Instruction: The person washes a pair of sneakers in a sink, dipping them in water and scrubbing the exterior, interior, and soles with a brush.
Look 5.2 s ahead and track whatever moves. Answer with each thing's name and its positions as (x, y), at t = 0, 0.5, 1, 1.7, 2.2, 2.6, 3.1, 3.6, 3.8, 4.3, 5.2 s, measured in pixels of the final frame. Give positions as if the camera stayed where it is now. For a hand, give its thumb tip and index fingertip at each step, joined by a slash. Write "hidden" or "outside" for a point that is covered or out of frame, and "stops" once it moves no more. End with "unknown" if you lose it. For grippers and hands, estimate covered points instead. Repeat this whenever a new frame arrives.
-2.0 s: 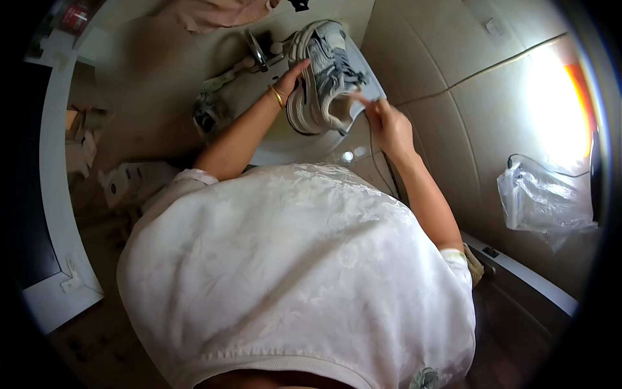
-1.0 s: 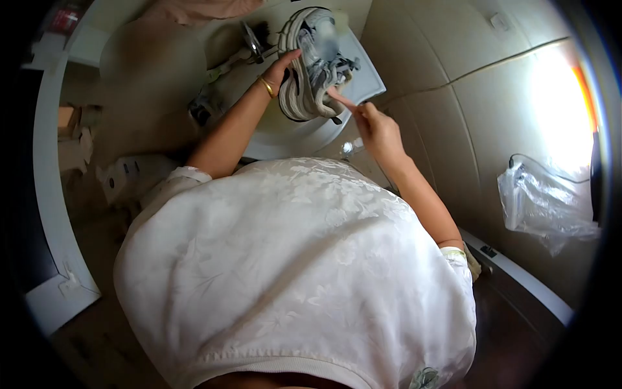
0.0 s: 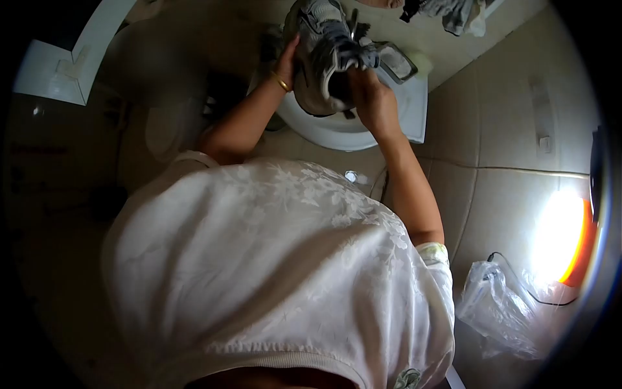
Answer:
gray and white sneaker: (325, 53) (275, 40) (276, 46) (296, 40) (297, 39) (295, 42) (288, 45) (292, 43) (300, 46) (296, 51) (300, 51)
pink scrub brush: (362, 84) (308, 65) (304, 92) (330, 84) (336, 62) (328, 84) (333, 78) (326, 64) (318, 59) (332, 66) (324, 66)
left hand: (296, 36)/(312, 37) (249, 26)/(269, 26) (263, 33)/(274, 33) (286, 33)/(290, 26) (281, 28)/(288, 27) (275, 31)/(282, 30) (263, 32)/(276, 31) (268, 28)/(286, 29) (275, 30)/(289, 29) (274, 38)/(288, 39) (275, 33)/(290, 31)
right hand: (355, 83)/(359, 77) (331, 80)/(324, 69) (320, 92)/(314, 90) (343, 82)/(333, 76) (354, 68)/(338, 57) (334, 86)/(330, 81) (352, 100)/(349, 89) (338, 67)/(347, 68) (323, 68)/(329, 58) (348, 78)/(339, 63) (332, 74)/(335, 73)

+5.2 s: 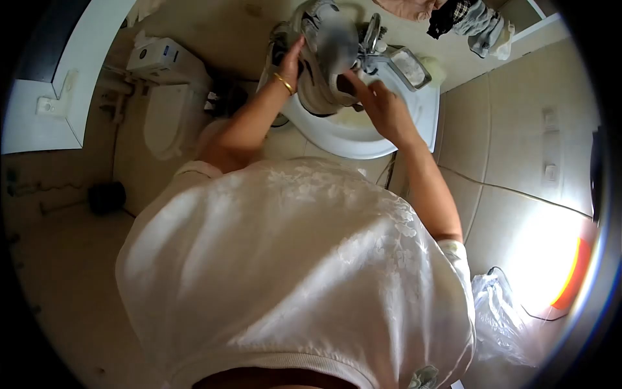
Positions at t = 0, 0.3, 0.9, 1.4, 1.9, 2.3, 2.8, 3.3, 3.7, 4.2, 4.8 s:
gray and white sneaker: (325, 59) (328, 63) (322, 61) (319, 57) (310, 54) (320, 57) (323, 57) (336, 57) (336, 59) (336, 56) (333, 61)
pink scrub brush: (356, 84) (358, 80) (364, 73) (349, 87) (361, 104) (360, 101) (375, 85) (369, 118) (386, 89) (362, 120) (358, 118)
left hand: (299, 37)/(313, 35) (300, 40)/(309, 37) (293, 38)/(314, 34) (290, 39)/(306, 36) (282, 35)/(298, 34) (295, 36)/(308, 37) (308, 41)/(314, 42) (328, 50)/(332, 40) (329, 49)/(332, 41) (328, 51)/(332, 39) (323, 49)/(327, 46)
right hand: (365, 94)/(366, 91) (362, 83)/(366, 82) (364, 78)/(376, 77) (355, 98)/(357, 92) (385, 125)/(393, 129) (383, 110)/(379, 104) (396, 101)/(382, 86) (380, 122)/(366, 124) (410, 105)/(392, 84) (374, 126)/(361, 125) (370, 127)/(367, 120)

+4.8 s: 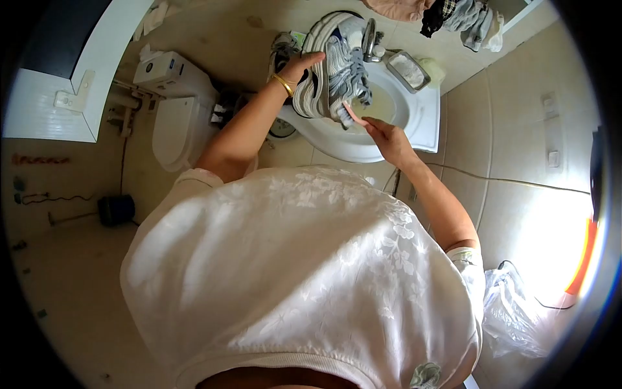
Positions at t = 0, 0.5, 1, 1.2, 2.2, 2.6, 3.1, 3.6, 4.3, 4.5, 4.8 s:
pink scrub brush: (357, 120) (365, 102) (363, 102) (363, 102) (358, 102) (362, 104) (359, 102) (355, 100) (353, 93) (367, 85) (360, 89)
left hand: (319, 56)/(324, 53) (313, 55)/(318, 53) (313, 50)/(328, 49) (303, 50)/(320, 49) (302, 55)/(316, 53) (297, 51)/(310, 49) (311, 55)/(315, 52) (300, 49)/(315, 48) (296, 50)/(302, 43) (302, 53)/(304, 49) (291, 47)/(308, 46)
right hand: (369, 128)/(367, 122) (369, 109)/(369, 107) (363, 87)/(365, 80) (379, 105)/(381, 103) (373, 113)/(364, 101) (375, 107)/(382, 109) (369, 87)/(373, 86) (363, 112)/(372, 119) (359, 99)/(369, 104) (367, 84)/(378, 92) (369, 95)/(381, 99)

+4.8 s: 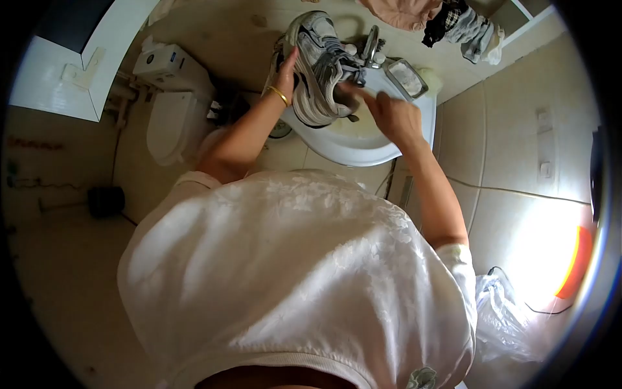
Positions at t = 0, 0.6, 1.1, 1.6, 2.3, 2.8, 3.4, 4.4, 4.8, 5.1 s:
gray and white sneaker: (322, 69) (319, 69) (328, 71) (322, 64) (322, 65) (327, 64) (325, 61) (319, 77) (319, 78) (313, 79)
pink scrub brush: (360, 92) (354, 103) (370, 82) (363, 108) (370, 105) (350, 125) (358, 107) (351, 118) (356, 114) (346, 120)
left hand: (294, 47)/(310, 47) (291, 46)/(311, 44) (301, 50)/(310, 49) (305, 45)/(312, 46) (313, 48)/(318, 47) (321, 53)/(323, 46) (307, 43)/(315, 45) (297, 59)/(310, 57) (298, 62)/(308, 63) (294, 61)/(306, 62)
right hand: (368, 98)/(379, 103) (363, 104)/(373, 109) (368, 81)/(381, 91) (382, 114)/(393, 111) (386, 118)/(394, 116) (374, 128)/(373, 135) (370, 117)/(368, 129) (360, 129)/(367, 129) (365, 125)/(365, 120) (354, 124)/(354, 115)

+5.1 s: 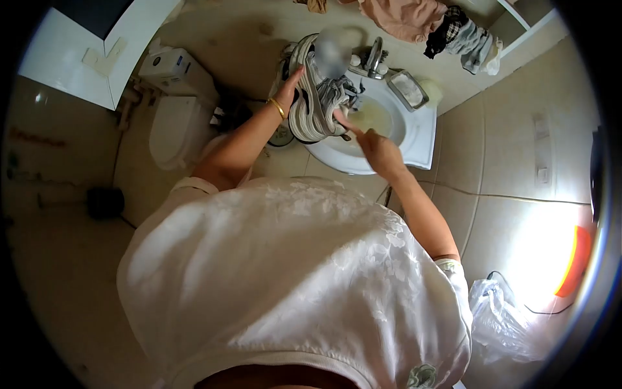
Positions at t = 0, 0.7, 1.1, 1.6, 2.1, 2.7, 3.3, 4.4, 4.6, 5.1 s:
gray and white sneaker: (319, 87) (323, 87) (325, 84) (333, 89) (323, 86) (327, 89) (327, 93) (325, 108) (325, 121) (320, 126)
pink scrub brush: (350, 126) (352, 121) (360, 113) (357, 120) (354, 126) (353, 116) (358, 124) (349, 108) (354, 89) (367, 104)
left hand: (301, 68)/(312, 69) (306, 72)/(315, 71) (306, 67)/(316, 70) (315, 69)/(320, 67) (304, 69)/(312, 66) (308, 71)/(316, 69) (313, 71)/(319, 69) (326, 90)/(330, 92) (329, 101)/(333, 104) (311, 103)/(319, 108)
right hand: (358, 131)/(358, 122) (363, 131)/(367, 133) (366, 123)/(370, 126) (357, 107)/(362, 112) (362, 133)/(366, 136) (352, 118)/(358, 121) (370, 136)/(376, 141) (358, 132)/(357, 122) (362, 116)/(363, 105) (375, 119)/(376, 113)

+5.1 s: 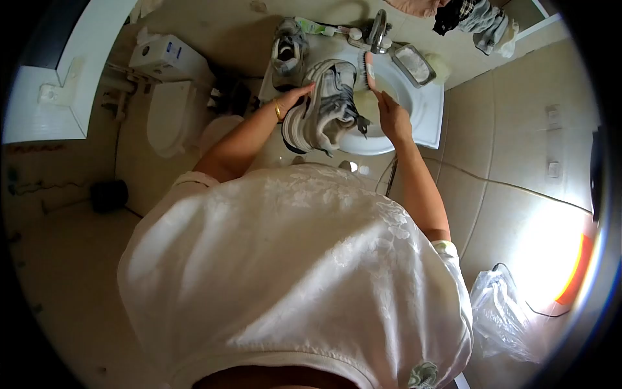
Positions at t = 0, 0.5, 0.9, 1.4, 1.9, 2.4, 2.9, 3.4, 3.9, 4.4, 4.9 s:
gray and white sneaker: (322, 107) (313, 114) (312, 110) (316, 108) (319, 109) (318, 106) (317, 105) (321, 102) (343, 94) stops
pink scrub brush: (371, 83) (348, 113) (339, 113) (339, 114) (340, 125) (337, 109) (332, 96) (350, 88) (378, 102) (378, 84) (362, 92)
left hand: (310, 83)/(320, 88) (307, 90)/(301, 103) (287, 77)/(293, 85) (304, 81)/(307, 95) (312, 83)/(319, 90) (306, 88)/(314, 92) (303, 83)/(319, 88) (305, 77)/(318, 86) (336, 84)/(338, 85) (340, 80)/(343, 88) (334, 73)/(344, 80)
right hand: (380, 100)/(381, 92) (361, 135)/(361, 124) (355, 137)/(354, 122) (355, 142)/(355, 124) (361, 152)/(356, 137) (356, 131)/(351, 122) (348, 118)/(344, 106) (364, 103)/(361, 95) (383, 109)/(384, 107) (387, 98)/(384, 92) (379, 111)/(373, 95)

